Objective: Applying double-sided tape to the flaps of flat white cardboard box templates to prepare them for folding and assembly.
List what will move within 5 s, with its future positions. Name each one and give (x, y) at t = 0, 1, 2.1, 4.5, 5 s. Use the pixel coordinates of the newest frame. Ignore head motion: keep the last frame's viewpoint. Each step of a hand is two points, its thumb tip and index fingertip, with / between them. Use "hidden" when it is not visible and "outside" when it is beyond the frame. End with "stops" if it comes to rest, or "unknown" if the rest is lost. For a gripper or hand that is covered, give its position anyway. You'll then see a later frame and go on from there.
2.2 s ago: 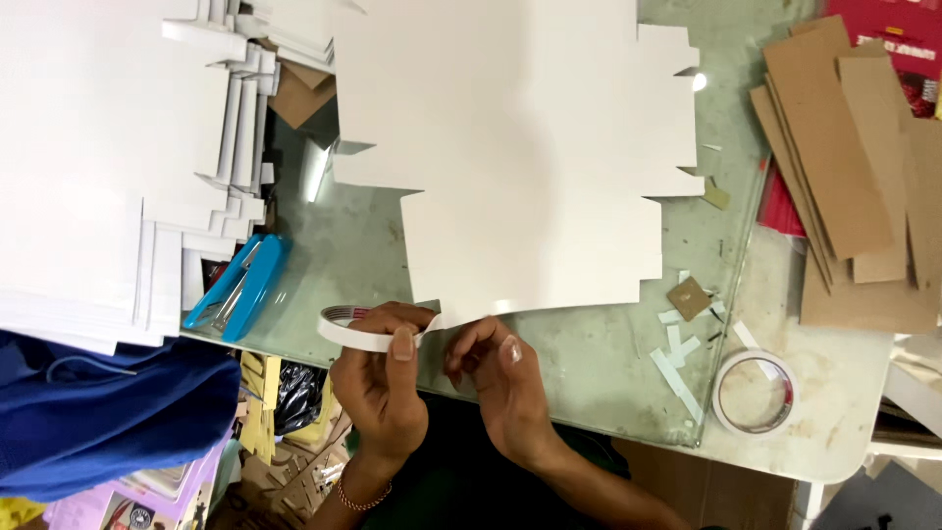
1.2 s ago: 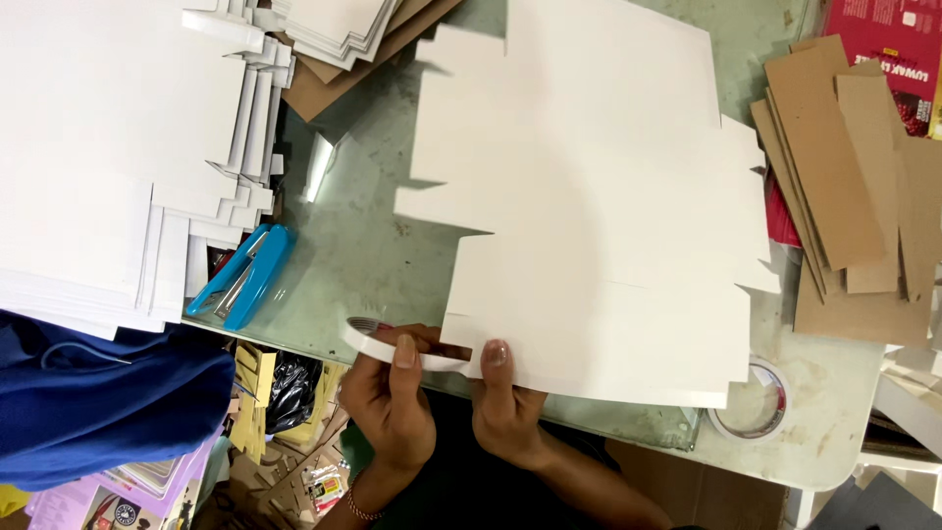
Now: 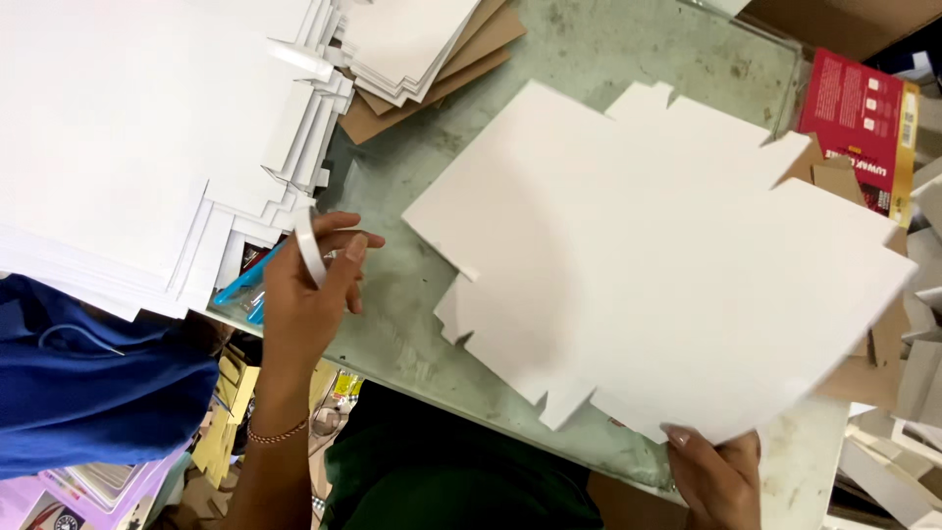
white double-sided tape roll: (312, 247) (151, 309) outside hidden (454, 230)
white die-cut box template: (655, 258) (477, 256) (49, 91) hidden hidden
left hand: (355, 239)/(359, 225) (242, 301)/(241, 276) outside unknown
right hand: (675, 436)/(680, 392) (637, 373)/(635, 321) (638, 366)/(618, 330) outside unknown

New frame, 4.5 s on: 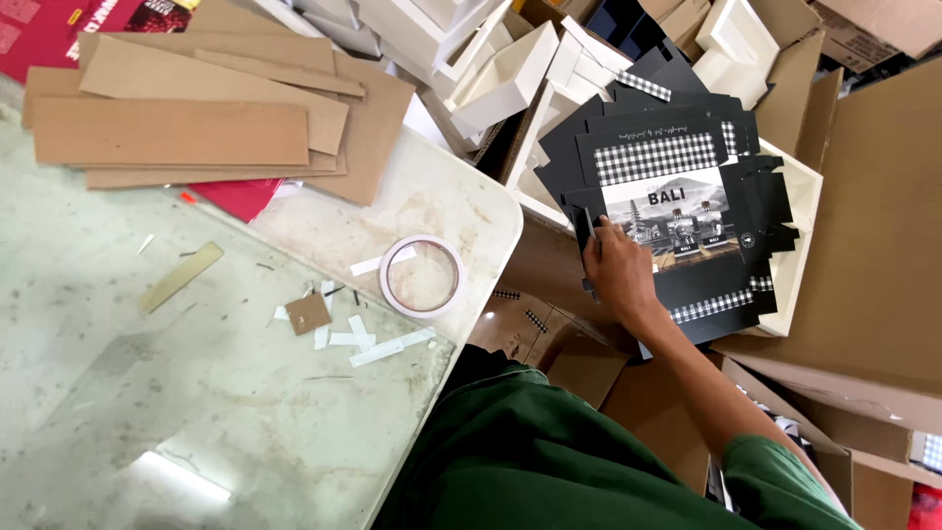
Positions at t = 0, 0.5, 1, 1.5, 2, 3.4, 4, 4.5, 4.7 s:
white box template with black printed side: (677, 228) (548, 274) (383, 332) (166, 408) (124, 465) (85, 455) stops

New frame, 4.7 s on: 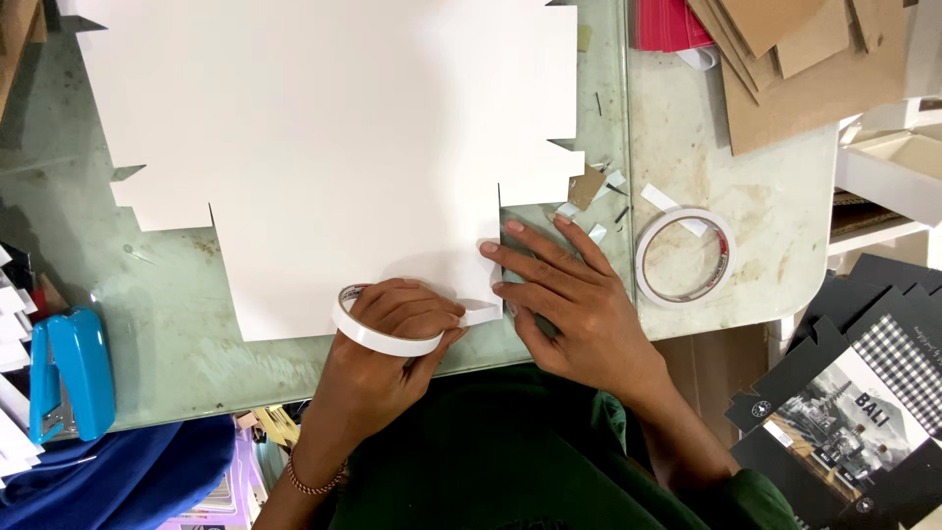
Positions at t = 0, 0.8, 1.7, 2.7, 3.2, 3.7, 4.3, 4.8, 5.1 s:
white double-sided tape roll: (387, 319) (390, 321) (392, 324) (393, 324) (335, 338) (96, 381) (106, 379) (110, 378) (115, 379)
left hand: (458, 324)/(458, 320) (453, 324)/(456, 320) (450, 325)/(455, 327) (445, 316)/(450, 322) (420, 358)/(370, 288) (181, 365)/(46, 333) (222, 344)/(52, 340) (229, 342)/(69, 335) (230, 343)/(74, 334)
right hand: (519, 296)/(499, 297) (507, 296)/(497, 299) (496, 299)/(497, 296) (489, 299)/(492, 292) (488, 310)/(484, 292) (480, 317)/(464, 300) stops

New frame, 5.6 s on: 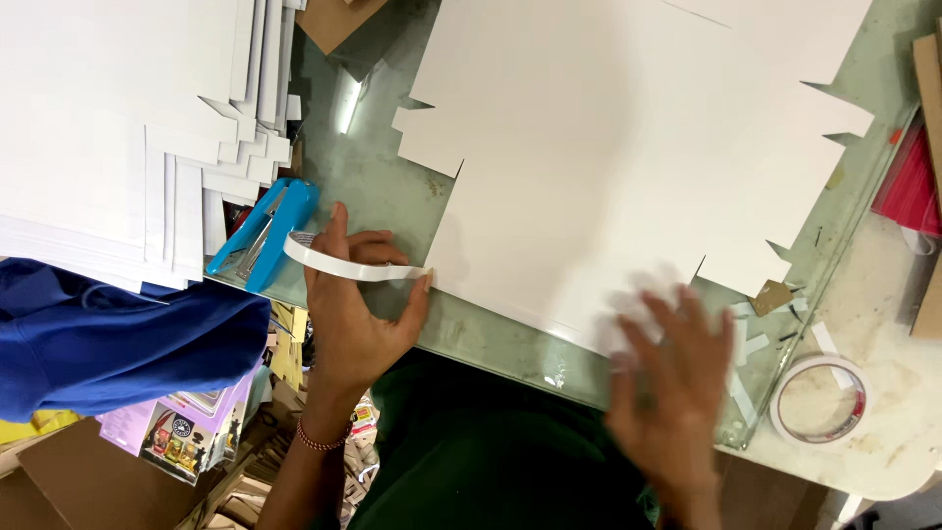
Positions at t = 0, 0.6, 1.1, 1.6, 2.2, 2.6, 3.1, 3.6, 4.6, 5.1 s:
white double-sided tape roll: (336, 256) (333, 255) (331, 256) (343, 251) (338, 255) (373, 283) (384, 309) (373, 312) (326, 294) (416, 309)
white box template with black printed side: (618, 115) (618, 115) (618, 115) (618, 115) (618, 115) (618, 115) (662, 125) (683, 166) (633, 156) (659, 239)
left hand: (427, 274)/(342, 205) (426, 270)/(350, 207) (425, 271)/(348, 210) (443, 276)/(357, 210) (421, 266)/(358, 207) (439, 302)/(392, 237) (410, 318)/(408, 291) (357, 316)/(363, 298) (361, 314)/(348, 275) (474, 332)/(476, 310)
right hand: (612, 354)/(604, 326) (482, 375)/(518, 301) (588, 397)/(631, 346) (445, 363)/(484, 294) (609, 396)/(642, 346) (485, 396)/(471, 394) (487, 297)/(466, 334) (491, 285)/(465, 330) (609, 346)/(624, 284) (543, 363)/(567, 314)

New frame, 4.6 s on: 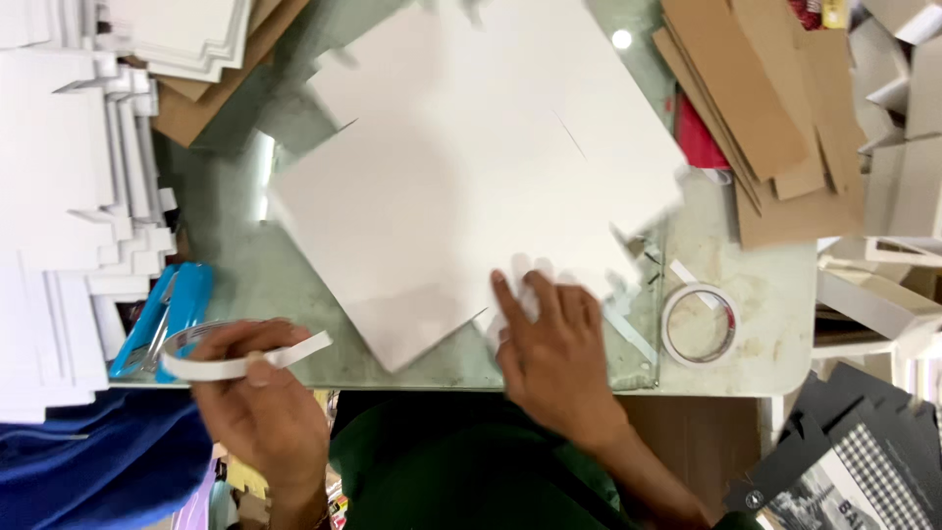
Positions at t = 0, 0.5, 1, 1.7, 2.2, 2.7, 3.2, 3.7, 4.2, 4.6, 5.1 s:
white double-sided tape roll: (218, 350) (312, 341) (369, 309) (380, 299) (374, 303) (375, 300) (376, 298) (376, 301) (232, 317) (220, 324) (224, 327)
white box template with black printed side: (486, 169) (530, 230) (534, 222) stops
left hand: (255, 357)/(240, 329) (371, 346)/(369, 328) (423, 327)/(421, 316) (435, 321)/(427, 320) (429, 322)/(426, 315) (429, 320)/(422, 319) (429, 320)/(422, 323) (431, 317)/(416, 326) (311, 314)/(176, 281) (325, 315)/(199, 279) (332, 317)/(207, 282)
right hand: (508, 330)/(502, 273) (459, 364)/(466, 314) (452, 350)/(465, 316) (459, 346)/(456, 323) (457, 349)/(451, 329) (456, 348)/(451, 329) (456, 347)/(451, 328) (459, 345)/(442, 329) stops

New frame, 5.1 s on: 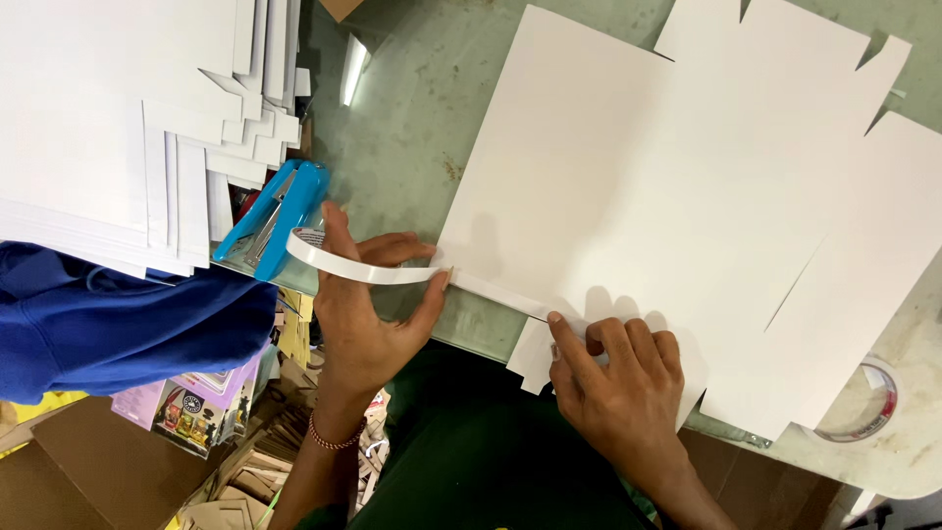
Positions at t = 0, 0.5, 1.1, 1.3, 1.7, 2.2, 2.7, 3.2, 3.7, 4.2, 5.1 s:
white double-sided tape roll: (340, 258) (336, 287) (333, 268) (337, 261) (341, 250) (346, 251) (356, 256) (361, 263) (364, 281) (319, 292) (303, 290)
white box template with black printed side: (696, 221) (696, 221) (696, 221) (696, 221) (696, 221) (696, 221) (696, 221) (696, 221) (696, 221) (696, 221) (657, 217)
left hand: (445, 271)/(337, 207) (450, 301)/(342, 227) (433, 280)/(357, 215) (435, 277)/(361, 212) (447, 279)/(352, 197) (447, 276)/(365, 201) (449, 276)/(376, 207) (451, 276)/(406, 227) (453, 273)/(428, 270) (443, 287)/(384, 277) (407, 294)/(355, 277)
right hand: (568, 339)/(553, 318) (575, 337)/(553, 315) (568, 343)/(551, 317) (570, 340)/(552, 317) (572, 339)/(553, 317) (572, 340)/(553, 316) (562, 336)/(545, 317) (486, 345)/(491, 282) (539, 352)/(543, 302) (534, 355)/(544, 303) (646, 347)/(661, 352)

